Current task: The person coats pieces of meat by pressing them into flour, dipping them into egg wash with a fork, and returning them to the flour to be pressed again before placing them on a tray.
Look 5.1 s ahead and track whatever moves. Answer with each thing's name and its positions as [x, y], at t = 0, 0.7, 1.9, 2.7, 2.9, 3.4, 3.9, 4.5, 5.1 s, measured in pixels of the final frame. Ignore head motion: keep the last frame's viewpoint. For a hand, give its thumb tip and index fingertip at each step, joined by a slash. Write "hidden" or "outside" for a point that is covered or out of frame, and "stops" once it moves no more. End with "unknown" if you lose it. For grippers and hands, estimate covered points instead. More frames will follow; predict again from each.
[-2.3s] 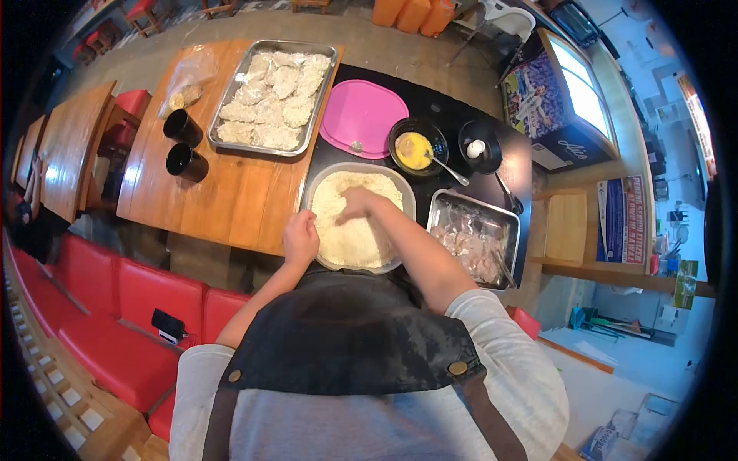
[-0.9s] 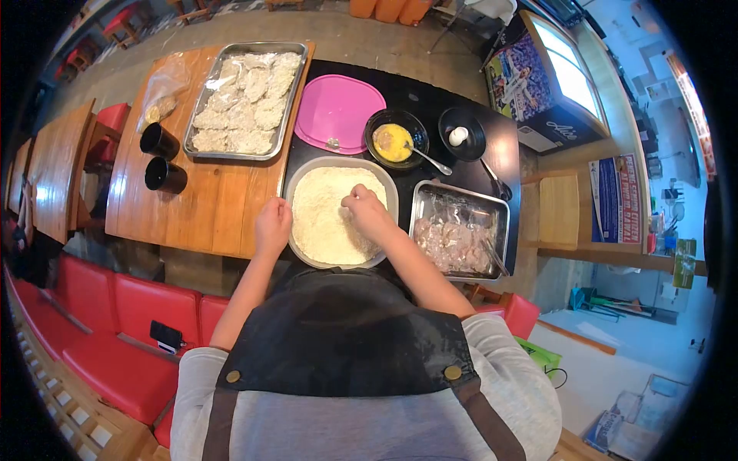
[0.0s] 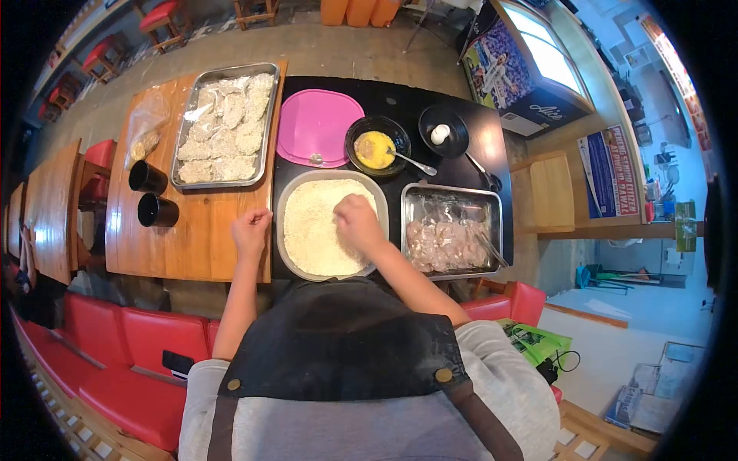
metal fork: [413, 163] [417, 145] [414, 139] [404, 152] [400, 155] [418, 146] [391, 162] [368, 180] [407, 152]
oblong egg-coated meat piece: [366, 148] [366, 148] [366, 148] [369, 162] [364, 160] [379, 144] [346, 185] [324, 197] [322, 197]
right hand: [343, 211]/[339, 209] [428, 135]/[428, 138] [435, 130]/[429, 134] [427, 132]/[420, 138] [424, 138]/[417, 143] [446, 139]/[436, 142] [421, 139]/[415, 148] [396, 158]/[391, 167] [426, 143]/[419, 146]

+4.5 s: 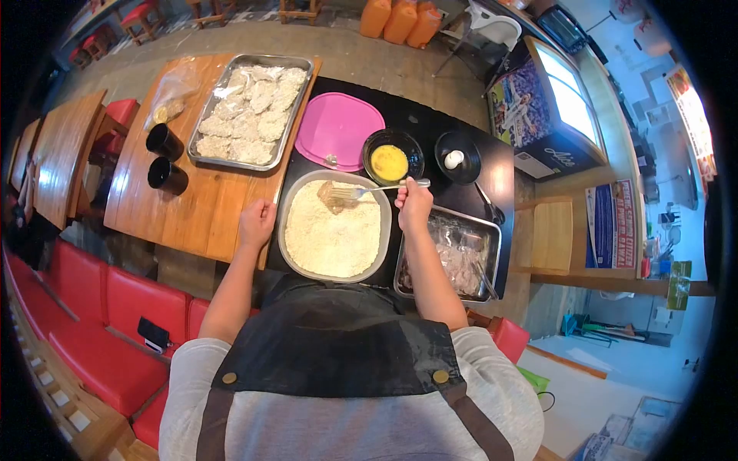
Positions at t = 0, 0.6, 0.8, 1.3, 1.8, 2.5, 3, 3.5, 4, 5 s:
metal fork: [378, 189] [420, 171] [409, 171] [412, 176] [426, 162] [420, 172] [458, 149] [431, 174] [433, 178] [394, 193]
rounded egg-coated meat piece: hidden hidden [374, 158] [374, 160] [382, 162] [388, 159] [418, 129] [402, 155] [404, 162] [361, 204]
right hand: [409, 172]/[403, 180] [440, 165]/[433, 167] [431, 168]/[424, 170] [438, 174]/[430, 175] [448, 158]/[442, 159] [440, 168]/[432, 170] [487, 150]/[477, 150] [456, 177]/[447, 176] [456, 180]/[447, 179] [405, 183]/[401, 186]

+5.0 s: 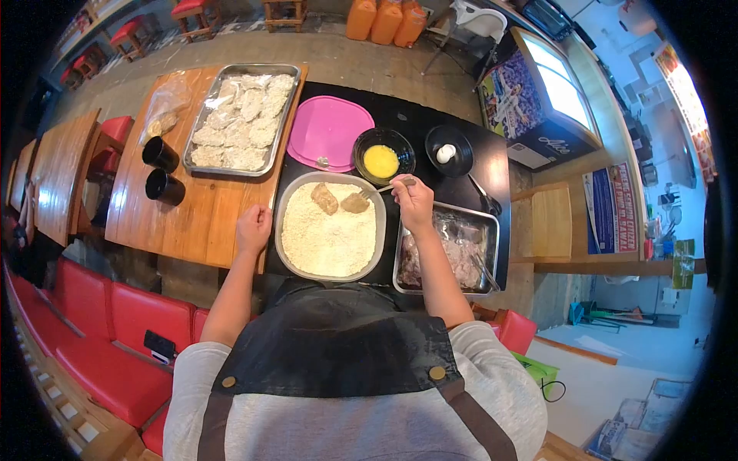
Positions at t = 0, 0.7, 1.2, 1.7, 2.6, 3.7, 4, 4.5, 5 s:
metal fork: [385, 189] [409, 178] [396, 176] [375, 171] [363, 156] [364, 159] [363, 158] stops
metal tongs: [485, 272] [485, 272] [485, 272] [485, 272] [455, 243] [452, 244] [448, 246] [473, 253] [470, 203]
raw meat piece: hidden hidden hidden hidden hidden hidden hidden [451, 265] [441, 199]
left hand: [268, 207]/[265, 209] [267, 207]/[265, 209] [339, 182]/[338, 192] [362, 173]/[363, 170] [341, 149]/[340, 141] [343, 154]/[343, 147] [343, 153]/[343, 145] [345, 148]/[346, 140] [340, 147]/[342, 140]
right hand: [395, 178]/[391, 182] [442, 171]/[435, 171] [383, 189]/[384, 180] [483, 249]/[486, 245] [471, 242]/[470, 236] [468, 239]/[467, 234] [464, 238]/[463, 236] [489, 249]/[490, 245] [487, 210]/[489, 208]

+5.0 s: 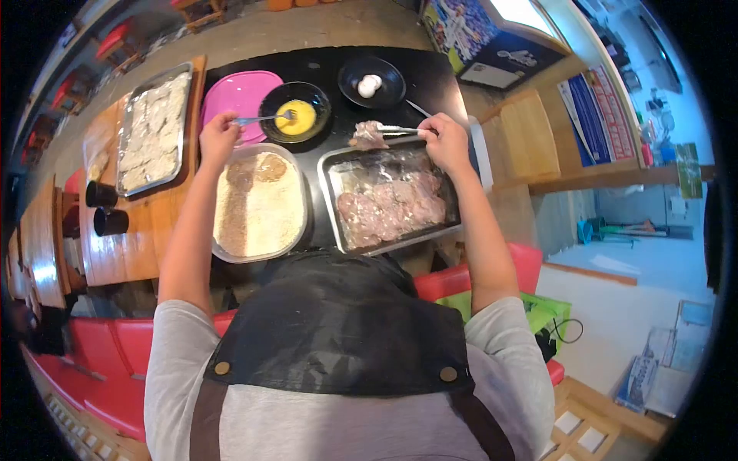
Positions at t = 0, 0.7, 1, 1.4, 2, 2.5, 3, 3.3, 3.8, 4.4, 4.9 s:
metal fork: [261, 119] [254, 117] [252, 115] [258, 119] [259, 120] [255, 121] [245, 122] [246, 121] [252, 119] [252, 120] [247, 121]
metal tongs: [399, 130] [310, 92] [328, 81] [458, 171] [452, 190] [443, 162] [303, 105] [357, 109] [446, 200] [449, 203] [409, 132]
raw meat piece: [367, 136] [304, 115] stops
raw meat piece: hidden hidden hidden [426, 183] [425, 184] [413, 166] [293, 121] stops
small raw meat piece: hidden hidden hidden hidden hidden hidden hidden hidden [422, 208] [423, 207] [394, 145]
left hand: [236, 121]/[238, 112] [230, 118]/[231, 109] [229, 117]/[230, 110] [232, 122]/[231, 113] [232, 123]/[233, 112] [228, 124]/[229, 115] [224, 125]/[222, 115] [225, 123]/[225, 113] [229, 120]/[229, 111] [227, 123]/[227, 113] [224, 125]/[223, 117]
right hand: [419, 133]/[421, 129] [337, 95]/[336, 94] [356, 90]/[356, 86] [467, 177]/[467, 174] [456, 189]/[460, 191] [457, 165]/[462, 167] [324, 106]/[333, 110] [375, 113]/[383, 115] [451, 199]/[460, 199] [456, 200]/[464, 201] [432, 135]/[444, 134]

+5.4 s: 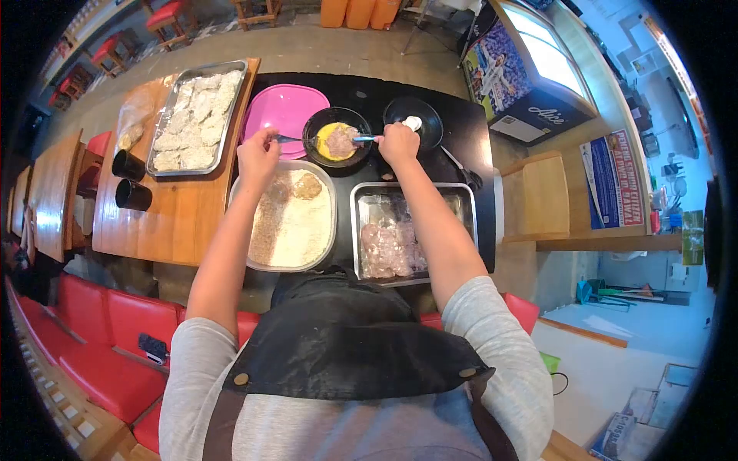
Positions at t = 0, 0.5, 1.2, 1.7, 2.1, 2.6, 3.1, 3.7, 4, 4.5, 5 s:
metal tongs: [364, 139] [372, 121] [473, 246] [461, 244] [457, 244] [456, 245] [456, 210] [460, 223] [461, 213] [432, 225] [438, 222]
large raw meat piece: hidden hidden hidden [444, 254] [444, 254] [438, 254] [435, 222] [434, 217] stops
right hand: [377, 135]/[387, 134] [384, 117]/[384, 117] [484, 244]/[493, 241] [473, 244]/[483, 246] [467, 241]/[477, 242] [469, 242]/[481, 240] [471, 208]/[484, 208] [472, 221]/[483, 224] [471, 219]/[478, 218] [438, 237]/[438, 230] [439, 235]/[441, 229]

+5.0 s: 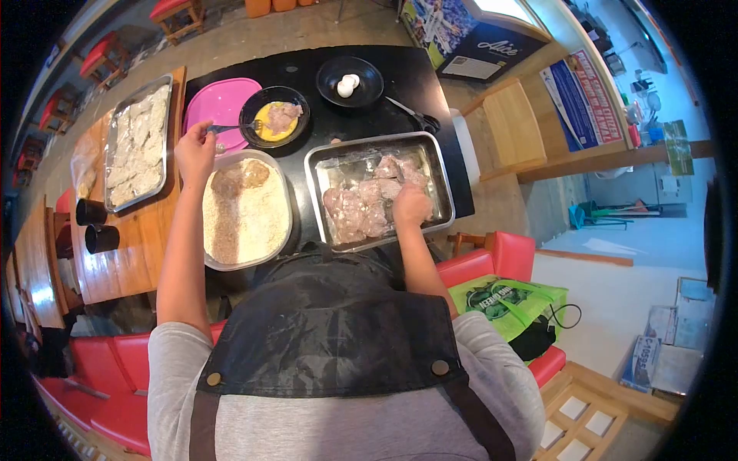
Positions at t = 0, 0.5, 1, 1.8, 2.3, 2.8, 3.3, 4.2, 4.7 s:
metal fork: [232, 127] [230, 125] [223, 129] [229, 129] [226, 132] [211, 128] [210, 128] [272, 169] [294, 107]
metal tongs: [399, 174] [406, 160] [278, 120] [420, 179] [394, 166] [307, 124] [285, 103] [394, 228] [394, 228]
large raw meat piece: [391, 168] [391, 168] [391, 168] [391, 168] [376, 155] [299, 124] [286, 119] stops
left hand: [210, 129]/[209, 118] [210, 127]/[209, 118] [205, 129]/[204, 119] [207, 132]/[206, 120] [203, 136]/[200, 127] [192, 134]/[192, 125] [190, 136]/[191, 129] [256, 166]/[255, 158] [204, 193]/[205, 185]
right hand: [404, 187]/[405, 180] [416, 175]/[416, 169] [296, 126]/[298, 119] [432, 181]/[434, 191] [403, 167]/[402, 176] [318, 126]/[330, 128] [302, 106]/[311, 113] [296, 162]/[293, 170] [309, 110]/[315, 108]

